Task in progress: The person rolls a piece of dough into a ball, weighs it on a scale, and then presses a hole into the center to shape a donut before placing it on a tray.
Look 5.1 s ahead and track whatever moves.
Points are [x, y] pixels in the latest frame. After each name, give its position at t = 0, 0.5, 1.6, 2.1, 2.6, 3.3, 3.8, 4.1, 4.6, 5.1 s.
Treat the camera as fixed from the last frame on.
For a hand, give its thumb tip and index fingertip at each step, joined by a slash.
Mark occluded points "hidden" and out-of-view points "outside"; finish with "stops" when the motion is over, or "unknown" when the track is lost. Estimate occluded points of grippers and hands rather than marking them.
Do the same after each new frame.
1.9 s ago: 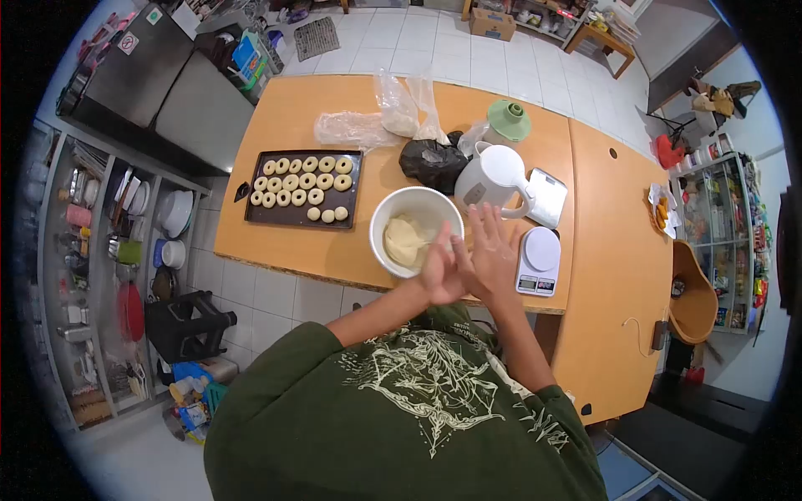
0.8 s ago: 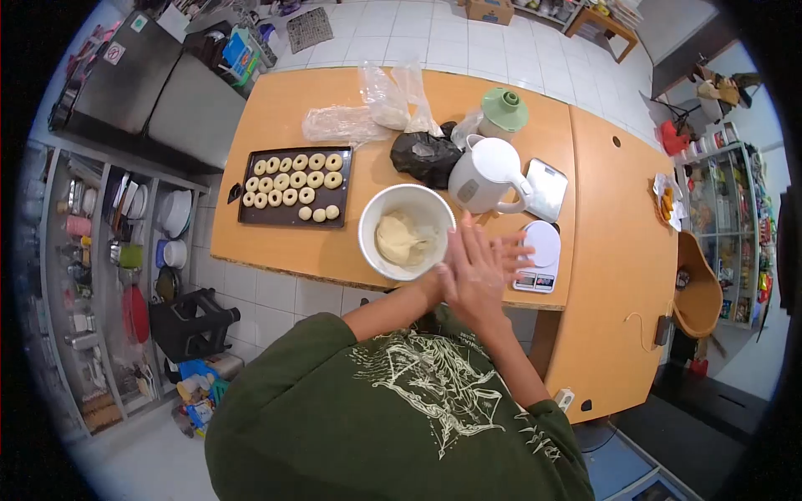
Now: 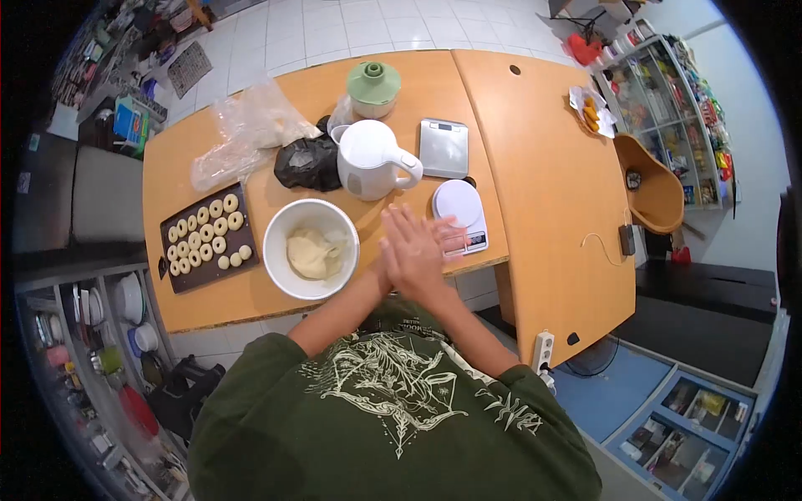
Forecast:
small piece of pale dough: hidden [442, 229] [460, 201] [460, 201] [460, 201] [455, 196] [341, 263] [318, 270] [285, 275] [245, 294]
left hand: [406, 202]/[452, 209] [423, 180]/[459, 196] [382, 214]/[402, 223] [374, 212]/[394, 220] [370, 215]/[390, 222] [353, 220]/[375, 223] [317, 217]/[367, 210] [281, 226]/[331, 207] [239, 233]/[290, 199] [198, 254]/[238, 214]
right hand: [400, 234]/[408, 204] [438, 226]/[444, 204] [476, 208]/[485, 196] [476, 235]/[482, 226] [463, 208]/[474, 187] [446, 199]/[457, 186] [344, 278]/[340, 253] [325, 298]/[316, 260] [296, 319]/[285, 271] [261, 331]/[245, 284]

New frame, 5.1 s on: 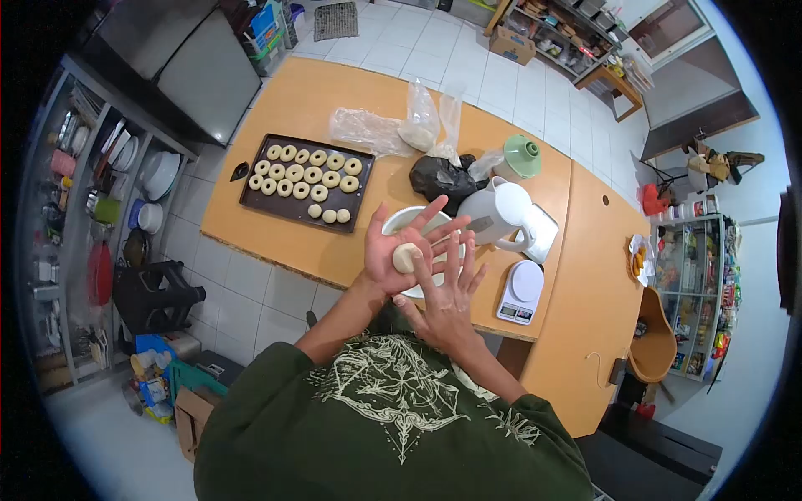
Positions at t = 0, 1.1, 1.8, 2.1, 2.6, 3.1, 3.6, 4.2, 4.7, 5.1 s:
small piece of pale dough: [407, 258] [369, 241] [356, 230] [359, 233] [360, 233] [367, 231] [364, 227] [366, 230] [361, 226] [360, 227]
left hand: [383, 197]/[447, 196] [344, 184]/[408, 181] [330, 167]/[400, 164] [331, 169]/[399, 165] [335, 169]/[406, 170] [342, 173]/[408, 171] [338, 167]/[402, 163] unknown
right hand: [394, 295]/[411, 250] [354, 275]/[361, 235] [356, 265]/[366, 225] [359, 273]/[363, 234] [359, 260]/[369, 222] [351, 262]/[358, 227] [361, 265]/[372, 225] [355, 257]/[364, 218] [359, 268]/[366, 232] [358, 261]/[367, 229]

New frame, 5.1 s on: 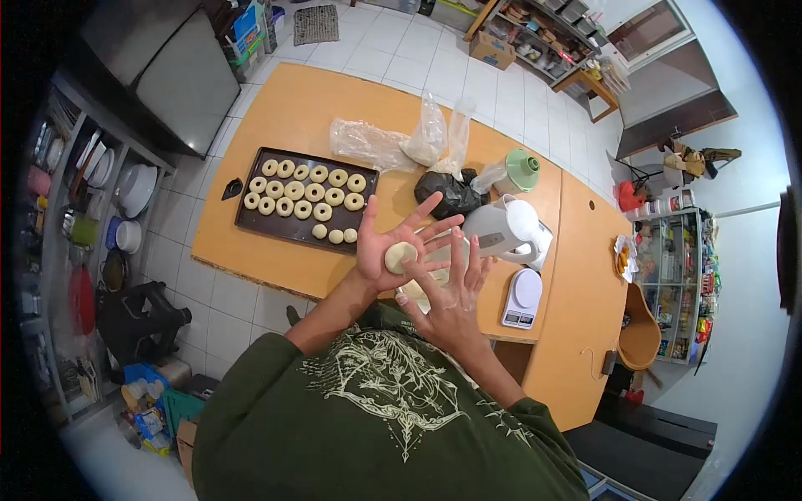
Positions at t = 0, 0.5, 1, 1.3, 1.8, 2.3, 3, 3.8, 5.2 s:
small piece of pale dough: [401, 258] [403, 263] [399, 259] [397, 261] [401, 269] [407, 274] [403, 270] [406, 263] [429, 263]
left hand: [370, 192]/[440, 191] [373, 199]/[441, 202] [365, 198]/[431, 194] [357, 201]/[423, 192] [365, 209]/[430, 200] [374, 214]/[439, 211] [368, 208]/[430, 201] unknown
right hand: [400, 293]/[409, 260] [397, 295]/[408, 259] [389, 295]/[403, 258] [388, 297]/[397, 259] [391, 299]/[402, 263] [395, 303]/[406, 266] [390, 298]/[401, 260] [395, 293]/[405, 260] [429, 263]/[442, 250]

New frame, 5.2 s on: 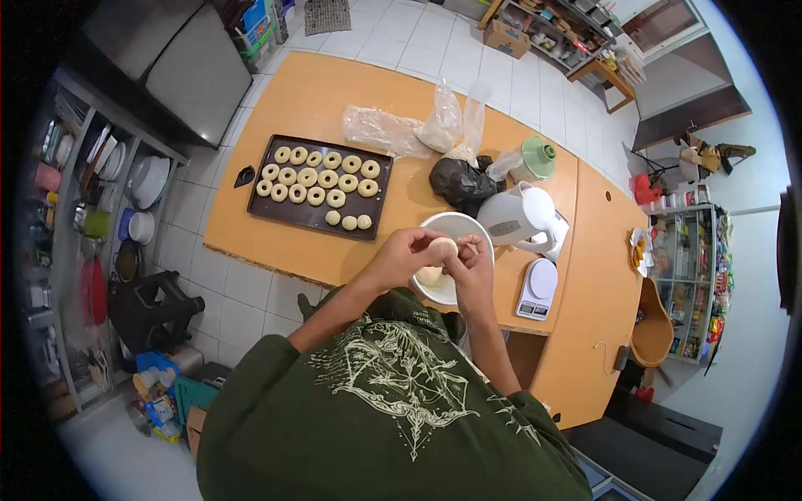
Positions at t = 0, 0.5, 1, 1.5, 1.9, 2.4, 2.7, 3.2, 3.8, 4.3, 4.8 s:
small piece of pale dough: [442, 249] [443, 252] [439, 253] [443, 249] [438, 228] [434, 239] [437, 243] [436, 239] [439, 242] [435, 237] [407, 244]
left hand: [437, 234]/[446, 235] [442, 256]/[439, 250] [437, 254]/[448, 249] [421, 227]/[443, 237] [415, 224]/[436, 225] [410, 232]/[436, 231] [414, 220]/[443, 232] [417, 221]/[440, 231] [420, 230]/[437, 234] [412, 226]/[436, 230] [383, 199]/[435, 208]
right hand: [443, 249]/[456, 237] [448, 252]/[459, 233] [449, 255]/[458, 236] [461, 238]/[458, 227] [445, 238]/[436, 230] [442, 237]/[433, 235] [444, 240]/[436, 240] [438, 244]/[436, 240] [440, 240]/[431, 232] [446, 235]/[432, 231] [417, 269]/[416, 249]

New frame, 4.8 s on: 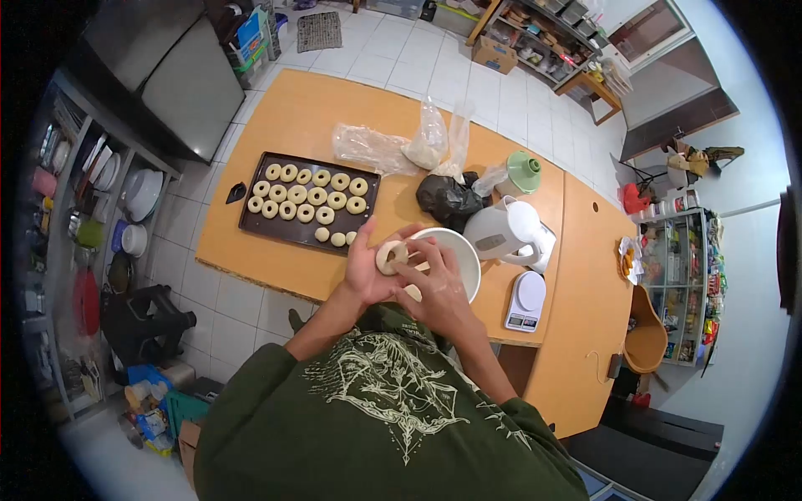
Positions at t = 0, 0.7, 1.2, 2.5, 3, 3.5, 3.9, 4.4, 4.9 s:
small piece of pale dough: [392, 258] [391, 263] [391, 259] [432, 281] [462, 298] [488, 299] stops
left hand: [369, 216]/[419, 224] [356, 211]/[419, 208] [353, 211]/[418, 205] [399, 229]/[458, 230] [435, 242]/[494, 249] [466, 246]/[518, 253] [468, 240]/[520, 250] [475, 242]/[523, 255] [477, 242]/[526, 256]
right hand: [402, 283]/[401, 263] [391, 282]/[394, 264] [392, 279]/[394, 264] [428, 300]/[438, 282] [465, 315]/[473, 301] [483, 315]/[493, 303] [481, 309]/[492, 297] [486, 310]/[496, 301] [489, 312]/[499, 301]

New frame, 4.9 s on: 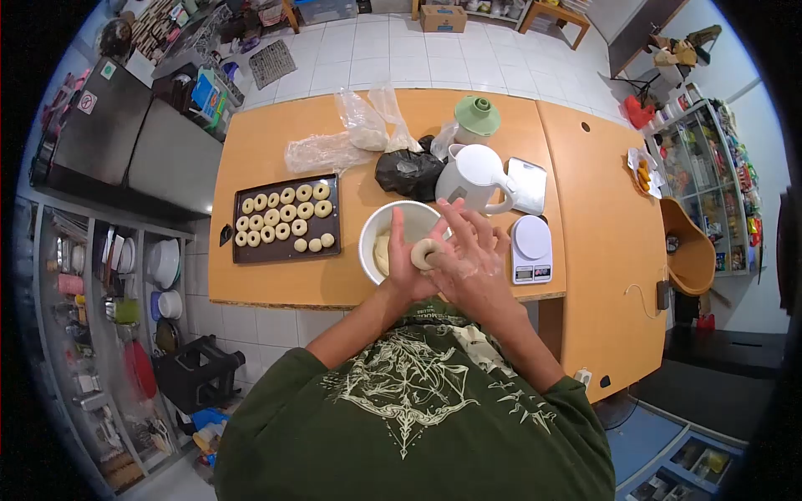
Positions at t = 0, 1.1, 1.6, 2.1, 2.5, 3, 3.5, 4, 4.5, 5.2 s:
left hand: [392, 204]/[464, 201] [388, 201]/[458, 198] [390, 206]/[459, 201] [386, 205]/[453, 200] [393, 211]/[448, 215] [412, 250]/[419, 245] [399, 244]/[416, 245] [398, 238]/[422, 242] [395, 237]/[420, 243] [393, 238]/[418, 236]
right hand: [431, 275]/[437, 260] [426, 274]/[433, 257] [425, 274]/[432, 258] [423, 276]/[422, 249] [423, 262]/[426, 247] [424, 250]/[428, 231] [425, 245]/[421, 234] [421, 250]/[412, 238] [427, 244]/[419, 234] [427, 236]/[417, 228]

